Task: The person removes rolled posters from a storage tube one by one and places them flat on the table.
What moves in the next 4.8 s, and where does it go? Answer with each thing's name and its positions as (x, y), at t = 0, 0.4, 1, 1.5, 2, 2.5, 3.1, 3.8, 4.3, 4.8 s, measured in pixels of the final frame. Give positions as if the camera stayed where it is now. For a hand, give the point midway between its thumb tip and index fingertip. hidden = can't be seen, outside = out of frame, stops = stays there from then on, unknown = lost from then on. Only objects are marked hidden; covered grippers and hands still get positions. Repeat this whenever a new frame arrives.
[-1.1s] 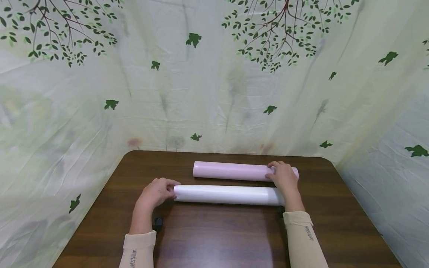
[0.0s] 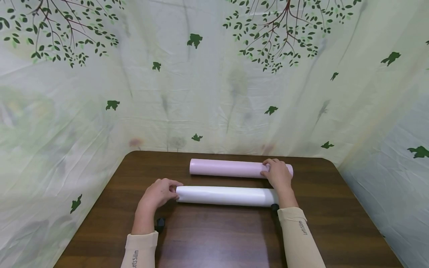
left hand: (174, 192) (175, 191) (175, 192) (176, 192) (176, 192) (176, 193) (176, 193) (176, 193) (210, 191) (217, 197)
right hand: (256, 168) (254, 167) (253, 166) (252, 165) (252, 164) (251, 163) (247, 191) stops

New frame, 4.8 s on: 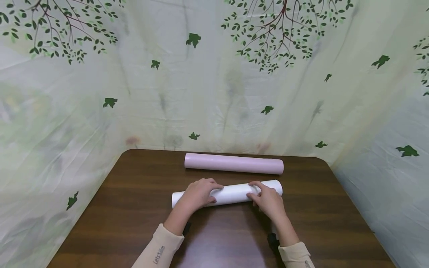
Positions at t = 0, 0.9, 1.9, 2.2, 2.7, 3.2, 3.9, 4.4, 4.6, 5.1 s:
white-backed racing poster: (229, 194) (228, 203) (232, 212) stops
left hand: (214, 194) (216, 205) (222, 217) (220, 219) (228, 211) (240, 221) (233, 221) (228, 223) (226, 221) (223, 216)
right hand: (241, 189) (238, 186) (237, 195) (235, 204) (233, 206) (231, 206) (236, 205) (239, 205) stops

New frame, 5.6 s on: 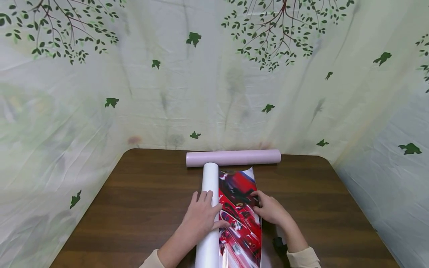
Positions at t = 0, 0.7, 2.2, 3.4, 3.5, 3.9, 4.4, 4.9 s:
left hand: (218, 214) (218, 212) (209, 217) (199, 214) (198, 214) (197, 214) (196, 209) (190, 209)
right hand: (246, 201) (249, 202) (258, 201) (263, 199) (263, 199) (266, 199) (268, 198) (274, 198)

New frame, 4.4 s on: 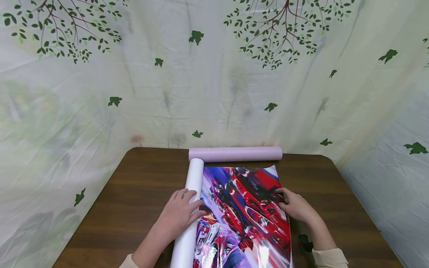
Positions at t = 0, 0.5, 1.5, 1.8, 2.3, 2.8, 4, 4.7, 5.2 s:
white-backed racing poster: (233, 211) (235, 211) (233, 210) (232, 210) (231, 210) (230, 210) (225, 210) (227, 204) (226, 208)
left hand: (198, 208) (192, 208) (179, 210) (177, 208) (172, 209) (164, 207) (142, 199) (139, 198) (132, 192)
right hand: (271, 198) (276, 197) (280, 197) (280, 197) (285, 199) (285, 198) (288, 204) (299, 195) (306, 195)

